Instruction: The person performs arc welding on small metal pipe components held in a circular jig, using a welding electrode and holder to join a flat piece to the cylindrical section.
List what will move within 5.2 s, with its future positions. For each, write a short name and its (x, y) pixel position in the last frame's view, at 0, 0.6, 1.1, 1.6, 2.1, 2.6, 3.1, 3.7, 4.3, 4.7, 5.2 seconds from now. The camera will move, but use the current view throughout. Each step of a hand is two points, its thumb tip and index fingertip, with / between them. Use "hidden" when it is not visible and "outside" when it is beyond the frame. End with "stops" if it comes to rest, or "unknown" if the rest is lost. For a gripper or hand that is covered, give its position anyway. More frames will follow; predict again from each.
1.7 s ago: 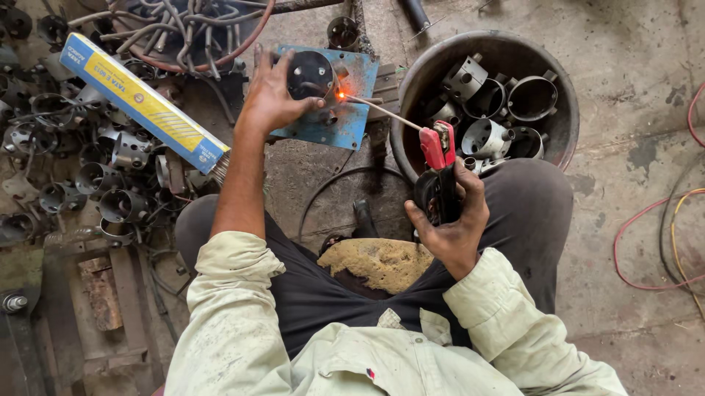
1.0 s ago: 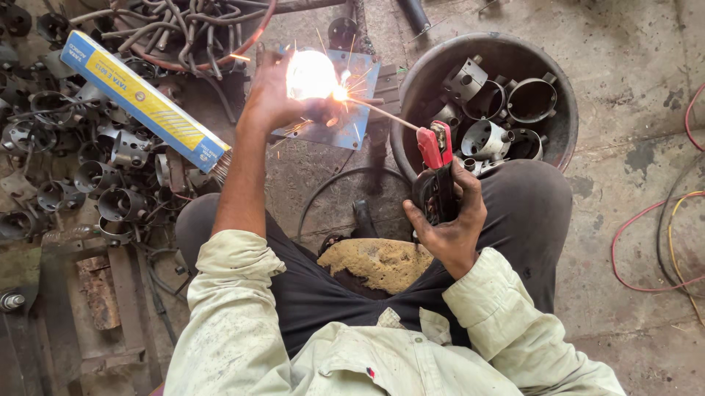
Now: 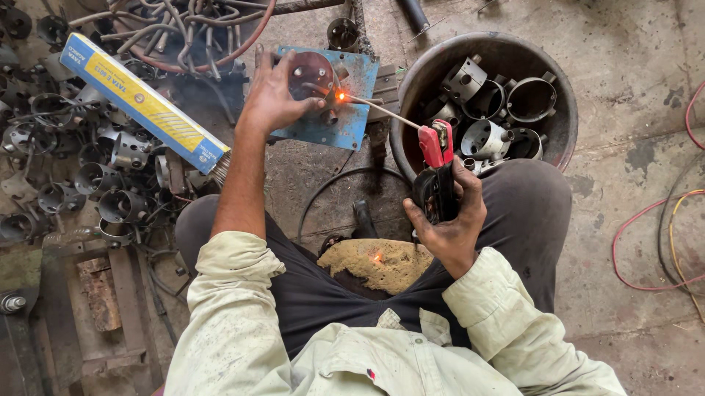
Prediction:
red and black electrode holder with welding rod: (439, 168) (438, 168) (447, 166) (438, 166) (449, 167) (471, 160) (484, 159) (519, 174) (518, 164) (523, 165) (530, 170)
blue square jig plate: (325, 97) (325, 97) (325, 97) (325, 97) (325, 97) (319, 96) (311, 92) (335, 109) stops
steel pipe collar with welded rod: (313, 77) (313, 77) (313, 76) (313, 77) (311, 77) (306, 77) (297, 74) (194, 41) hidden hidden hidden
left hand: (322, 110)/(289, 51) (317, 104)/(290, 48) (321, 111)/(294, 53) (316, 110)/(293, 50) (318, 110)/(293, 53) (308, 115)/(287, 42) (315, 114)/(270, 46) (170, 51)/(182, 36) (159, 66)/(105, 49) (197, 63)/(164, 54) (192, 62)/(165, 32)
right hand: (407, 203)/(452, 162) (406, 203)/(450, 164) (410, 198)/(457, 162) (406, 200)/(449, 159) (412, 196)/(459, 163) (429, 190)/(487, 157) (442, 186)/(502, 155) (484, 191)/(541, 166) (488, 182)/(534, 160) (492, 186)/(542, 160) (498, 188)/(547, 163)

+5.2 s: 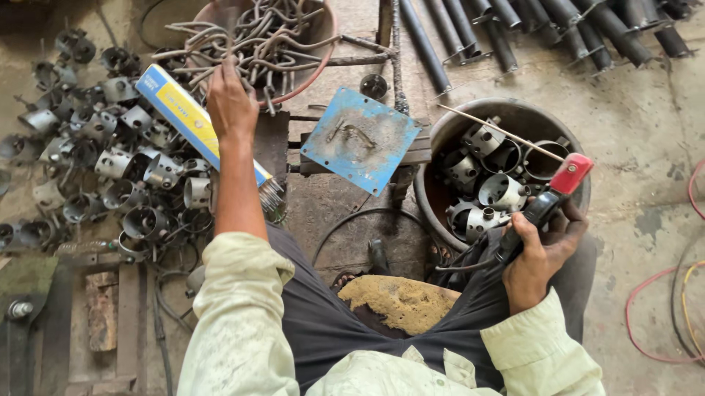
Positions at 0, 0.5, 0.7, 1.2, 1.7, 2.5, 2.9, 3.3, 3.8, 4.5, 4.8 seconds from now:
red and black electrode holder with welding rod: (548, 202) (556, 205) (557, 203) (563, 205) (594, 210) (671, 214) (652, 214) (628, 223) (586, 211) (588, 207) (572, 204)
steel pipe collar with holes and nuts: (484, 136) (484, 136) (484, 136) (484, 136) (484, 136) (501, 136) (509, 139) (403, 143) (349, 136) (350, 131) (353, 120)
bent steel rod: (230, 49) (374, 139) (365, 137) (368, 139) (371, 122) (370, 132) stops
left hand: (247, 86)/(230, 59) (350, 127)/(361, 122) (349, 127)/(360, 123) (356, 132)/(366, 123) (360, 120)/(367, 109) (508, 154)/(485, 125) (508, 116)/(494, 114) (386, 140)/(389, 121) (327, 119)/(329, 105) (333, 113)/(316, 95) (365, 147)/(344, 91)
right hand: (517, 217)/(563, 197) (526, 219)/(572, 200) (528, 219)/(572, 200) (533, 219)/(577, 199) (578, 226)/(614, 207) (665, 227)/(675, 216) (643, 225)/(662, 216) (606, 231)/(648, 220) (565, 222)/(610, 207) (566, 220)/(609, 205) (537, 216)/(596, 202)

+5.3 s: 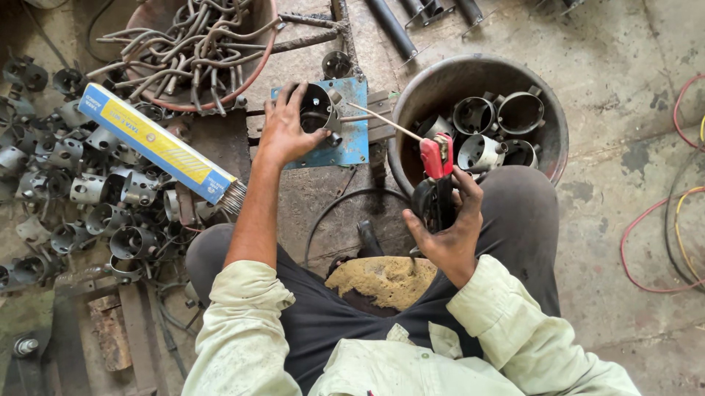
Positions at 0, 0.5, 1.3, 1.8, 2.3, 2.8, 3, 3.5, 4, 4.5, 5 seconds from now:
red and black electrode holder with welding rod: (438, 179) (430, 185) (425, 185) (421, 185) (422, 185) (420, 184) (419, 183) (409, 190) (416, 187) stops
right hand: (406, 211)/(456, 169) (402, 215)/(444, 172) (397, 215)/(439, 173) (397, 218)/(436, 176) (397, 215)/(437, 172) (395, 215)/(434, 172) (394, 215)/(433, 171) (389, 220)/(424, 177) stops

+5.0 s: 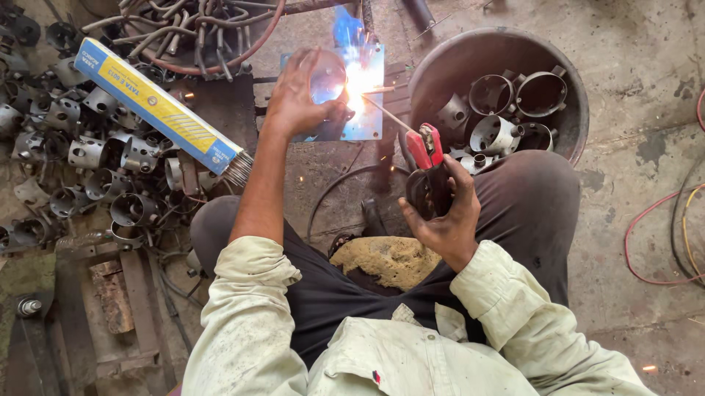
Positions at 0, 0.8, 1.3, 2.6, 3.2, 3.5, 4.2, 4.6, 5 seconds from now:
red and black electrode holder with welding rod: (430, 169) (441, 163) (435, 163) (472, 152) (452, 161) (439, 163) (431, 161) stops
bent steel rod: (345, 92) (345, 92) (345, 92) (324, 83) (342, 86) stops
left hand: (337, 108)/(312, 46) (338, 109)/(310, 45) (339, 109)/(310, 43) (318, 69)/(282, 71) (331, 100)/(306, 38) stops
right hand: (403, 200)/(447, 157) (410, 192)/(459, 151) (404, 195)/(450, 152) (429, 179)/(494, 143) (414, 191)/(470, 152) (405, 195)/(457, 149) (401, 194)/(449, 149) stops

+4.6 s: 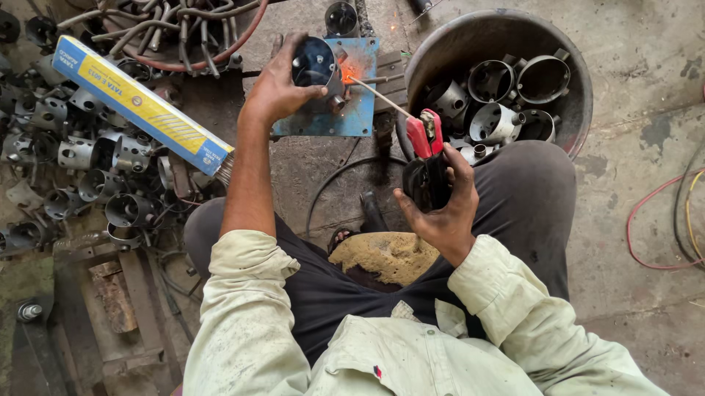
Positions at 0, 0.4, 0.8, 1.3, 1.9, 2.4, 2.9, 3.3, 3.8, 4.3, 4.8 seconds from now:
left hand: (325, 98)/(304, 30) (325, 95)/(303, 28) (330, 93)/(304, 34) (334, 96)/(302, 30) (327, 94)/(305, 27) (325, 84)/(316, 39) (328, 94)/(306, 27) stops

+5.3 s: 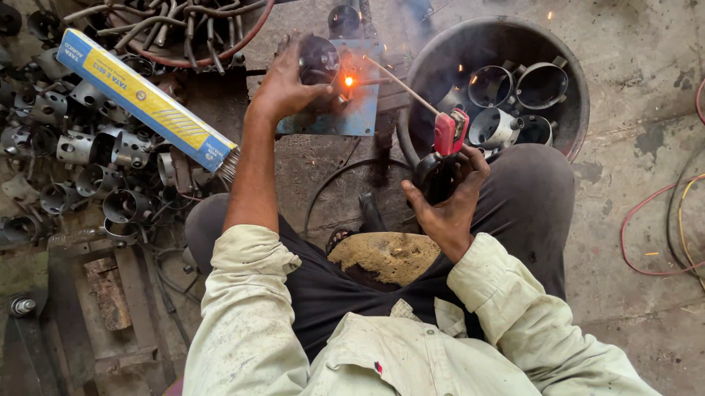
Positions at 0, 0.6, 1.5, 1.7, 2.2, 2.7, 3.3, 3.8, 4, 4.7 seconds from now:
red and black electrode holder with welding rod: (445, 158) (459, 155) (490, 156) (492, 154) (494, 159) (503, 152) (514, 153) (510, 156) (511, 152) (520, 153)
steel pipe collar with holes and nuts: (316, 66) (318, 69) (83, 59) (59, 138) hidden hidden hidden hidden hidden hidden
bent steel rod: (339, 84) (340, 77) (90, 76) (78, 148) hidden hidden hidden hidden hidden hidden
bent steel rod: hidden hidden hidden hidden hidden hidden (308, 65) (320, 68) (333, 74) (338, 73)
left hand: (328, 94)/(308, 30) (331, 106)/(289, 43) (63, 68)/(70, 61) (33, 141)/(77, 152) (172, 46)/(134, 19) (205, 34)/(189, 12) (285, 96)/(284, 73) (297, 85)/(304, 72) (307, 83)/(314, 74) (309, 82)/(317, 73)
right hand: (405, 184)/(464, 148) (419, 178)/(480, 145) (448, 174)/(511, 148) (453, 175)/(512, 147) (457, 177)/(512, 150) (469, 169)/(524, 141) (476, 172)/(533, 148) (473, 173)/(531, 146) (473, 172)/(530, 145) (484, 173)/(540, 144)

